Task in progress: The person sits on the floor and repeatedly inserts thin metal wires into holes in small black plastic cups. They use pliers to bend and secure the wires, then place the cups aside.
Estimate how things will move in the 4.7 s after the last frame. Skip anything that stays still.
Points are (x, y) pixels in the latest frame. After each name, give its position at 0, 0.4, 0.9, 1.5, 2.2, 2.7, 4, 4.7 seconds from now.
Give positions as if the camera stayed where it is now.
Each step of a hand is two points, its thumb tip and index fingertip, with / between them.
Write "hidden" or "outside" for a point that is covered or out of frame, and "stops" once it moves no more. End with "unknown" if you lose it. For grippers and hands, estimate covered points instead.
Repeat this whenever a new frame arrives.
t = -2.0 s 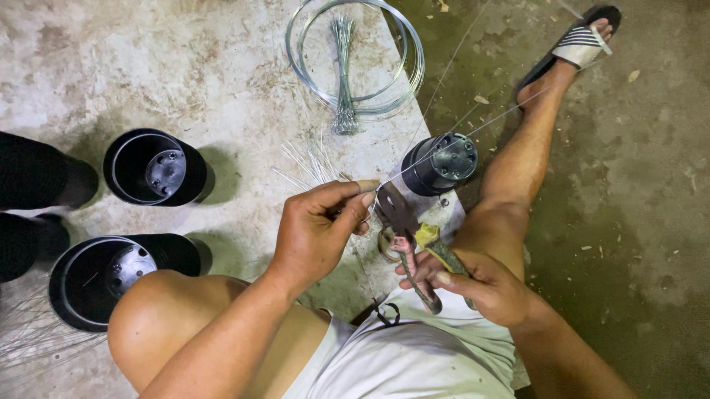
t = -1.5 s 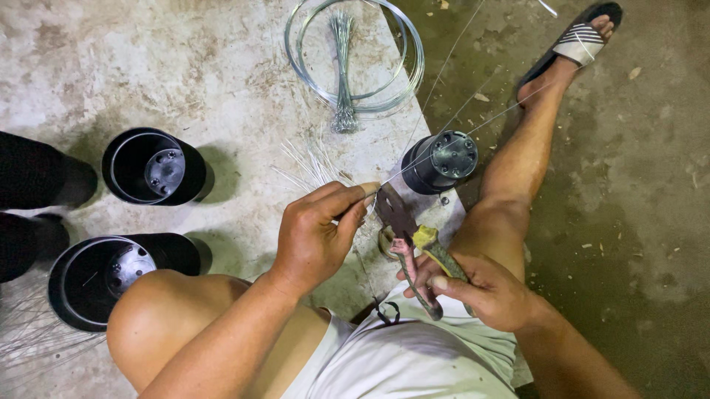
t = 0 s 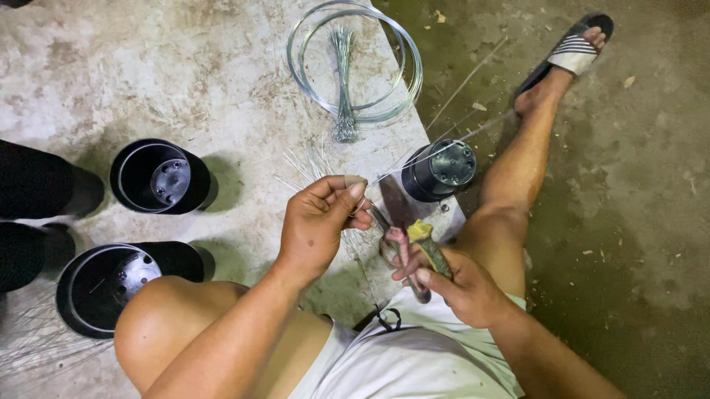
pliers with yellow and pink handles: (408, 236) (472, 191) (465, 169) (437, 184) (458, 202) (417, 244) (411, 246) (411, 248)
three-strand wire hanger: (444, 135) (448, 129) (454, 126) (433, 110) (441, 127) (469, 140) (457, 133) (450, 124)
left hand: (357, 190)/(365, 185) (365, 196)/(377, 191) (392, 222)/(401, 221) (390, 224)/(393, 229) (379, 213)/(386, 213) (376, 214)/(381, 221) stops
right hand: (422, 274)/(409, 273) (430, 227)/(431, 224) (414, 201)/(427, 211) (399, 209)/(414, 220) (429, 222)/(430, 226) (422, 276)/(413, 267) (413, 282)/(406, 275) (412, 283)/(411, 286)

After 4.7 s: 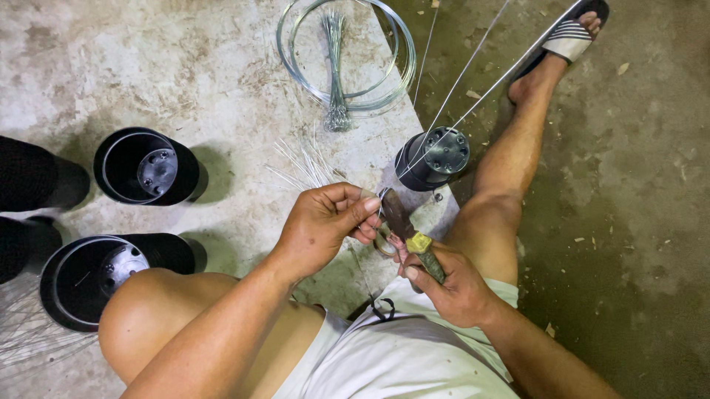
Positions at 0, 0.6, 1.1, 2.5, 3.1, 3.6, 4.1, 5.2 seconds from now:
pliers with yellow and pink handles: (407, 237) (407, 238) (407, 236) (443, 152) stops
three-strand wire hanger: (446, 111) (458, 117) (447, 112) (422, 151) (385, 163) (374, 172) (382, 172) (390, 171)
left hand: (373, 203)/(376, 210) (371, 203)/(376, 209) (371, 203)/(375, 211) (371, 203)/(368, 207) (370, 184)/(370, 159) (371, 166)/(372, 165) (366, 163)/(367, 152) (374, 164)/(371, 154)
right hand: (408, 272)/(407, 275) (407, 274)/(400, 270) (405, 270)/(406, 270) (416, 181)/(441, 152) (392, 173)/(385, 162) (380, 184)/(372, 175) (395, 194)/(394, 189) (409, 194)/(408, 195)

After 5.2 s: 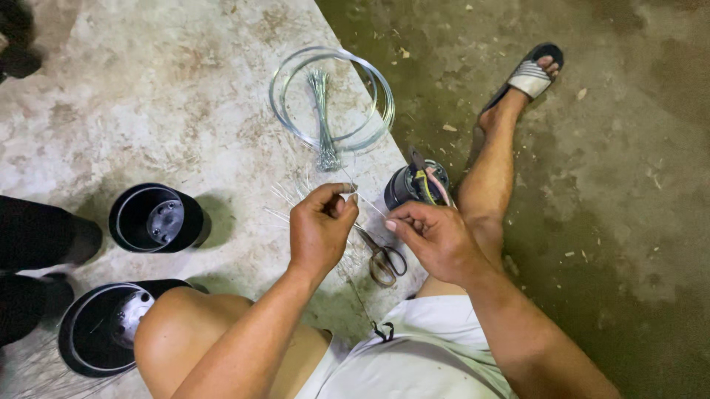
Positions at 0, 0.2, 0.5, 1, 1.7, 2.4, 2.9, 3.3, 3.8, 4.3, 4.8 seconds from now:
three-strand wire hanger: (372, 205) (371, 196) (366, 212) (328, 209) (329, 187) (337, 186) (371, 197) (410, 154) (454, 139) (463, 141) (474, 143)
left hand: (356, 200)/(353, 191) (359, 203)/(360, 191) (350, 186)/(356, 186) (308, 168)/(307, 168) (306, 164)/(302, 162) (304, 162)/(301, 159) (332, 177)/(331, 167) (283, 158)/(271, 128) (190, 211)/(174, 203) (190, 213)/(186, 213) (183, 219)/(181, 228)
right hand: (392, 225)/(391, 226) (399, 211)/(397, 207) (390, 198)/(387, 196) (385, 242)/(377, 214) (416, 207)/(412, 200) (436, 198)/(435, 194) (396, 261)/(390, 257) (389, 230)/(384, 224) (396, 232)/(389, 227) (392, 238)/(385, 231) (399, 227)/(393, 219)

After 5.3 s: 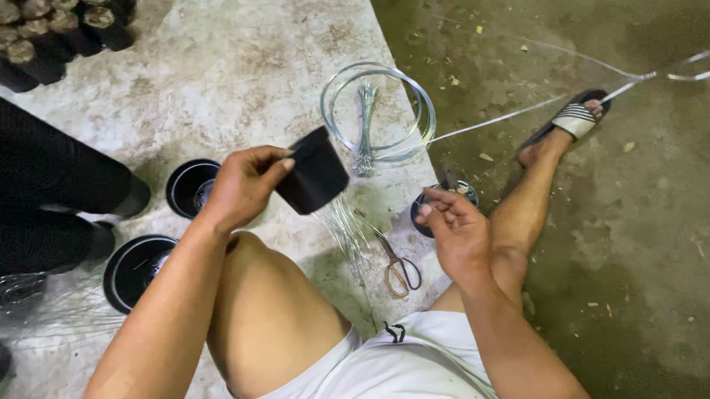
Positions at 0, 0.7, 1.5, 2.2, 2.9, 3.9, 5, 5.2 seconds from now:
three-strand wire hanger: (538, 111) (471, 118) (451, 126) (451, 128) (487, 155) (496, 163) (413, 167) (414, 143)
small black plastic cup: (311, 172) (391, 228) (362, 212) (378, 222) (368, 204) (386, 213) (379, 246) (386, 247)
left hand: (290, 163)/(293, 159) (372, 212)/(381, 201) (376, 218)/(374, 204) (384, 225)/(384, 208) (386, 233)/(389, 213) (394, 229)/(393, 216) (409, 232)/(408, 229) (408, 229)/(408, 230)
right hand: (426, 210)/(426, 193) (403, 217)/(404, 202) (395, 221)/(394, 205) (400, 225)/(400, 214) (403, 234)/(404, 229) (409, 229)/(413, 220) (410, 244)/(409, 218) (418, 243)/(423, 225)

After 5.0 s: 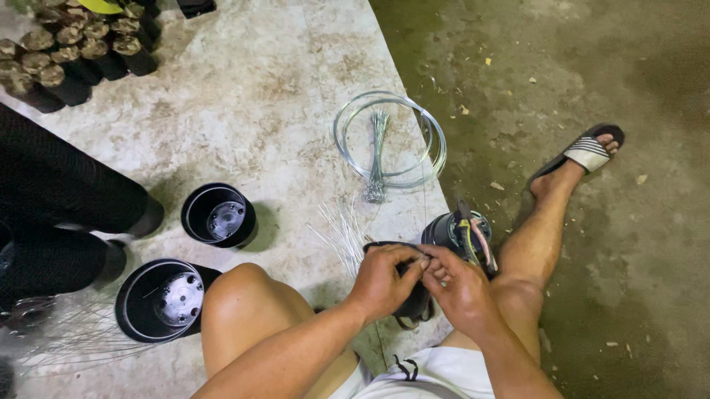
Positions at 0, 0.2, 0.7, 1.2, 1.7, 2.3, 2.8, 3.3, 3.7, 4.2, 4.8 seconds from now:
three-strand wire hanger: (426, 199) (427, 175) (409, 209) (417, 219) (416, 219) (413, 204) (421, 200) (424, 217) (448, 232) (466, 201) (477, 193)
small black plastic cup: (399, 283) (406, 283) (414, 268) (403, 270) (399, 280) (390, 279) (390, 281) (393, 282) (408, 281) (417, 293) (435, 302)
left hand: (424, 264)/(422, 261) (422, 262)/(422, 262) (424, 277)/(422, 276) (426, 275)/(421, 270) (418, 265)/(417, 264) (416, 257)/(411, 255) (421, 259)/(417, 255) (430, 265)/(424, 261) (384, 234)/(371, 200) (395, 249)/(407, 249) (418, 294)/(428, 284)
right hand: (424, 275)/(422, 249) (430, 274)/(435, 256) (428, 282)/(432, 279) (426, 290)/(430, 270) (427, 276)/(427, 272) (414, 281)/(419, 278) (417, 280)/(418, 277) (421, 294)/(423, 289) (443, 297)/(442, 294) (466, 299)/(466, 298) (482, 271)/(465, 269)

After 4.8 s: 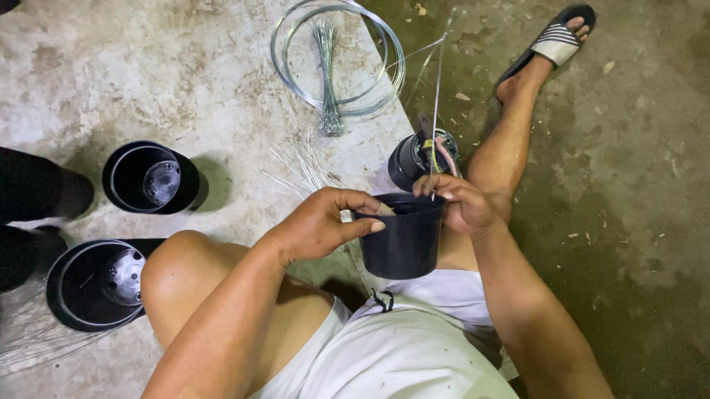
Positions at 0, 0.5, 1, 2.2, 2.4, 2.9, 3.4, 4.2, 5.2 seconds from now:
three-strand wire hanger: (435, 111) (415, 112) (398, 106) (407, 98) (407, 100) (409, 101) (381, 106) (365, 110) (348, 111)
small black plastic cup: (401, 235) (364, 210) (359, 206) (371, 213) (372, 212) (372, 209) (373, 209) (366, 210) (347, 188)
left hand: (379, 230)/(388, 218) (371, 225)/(376, 212) (369, 213)/(370, 199) (368, 203)/(368, 197) (369, 204)/(368, 198) (364, 198)/(365, 192) (365, 199)/(365, 193) (366, 201)/(366, 194) (374, 201)/(374, 195)
right hand: (447, 195)/(429, 196) (387, 185)/(386, 185) (420, 162)/(414, 152) (435, 163)/(425, 169) (429, 164)/(419, 173) (412, 177)/(410, 170) (400, 186)/(398, 178) (394, 189)/(391, 181) (394, 189)/(392, 182)

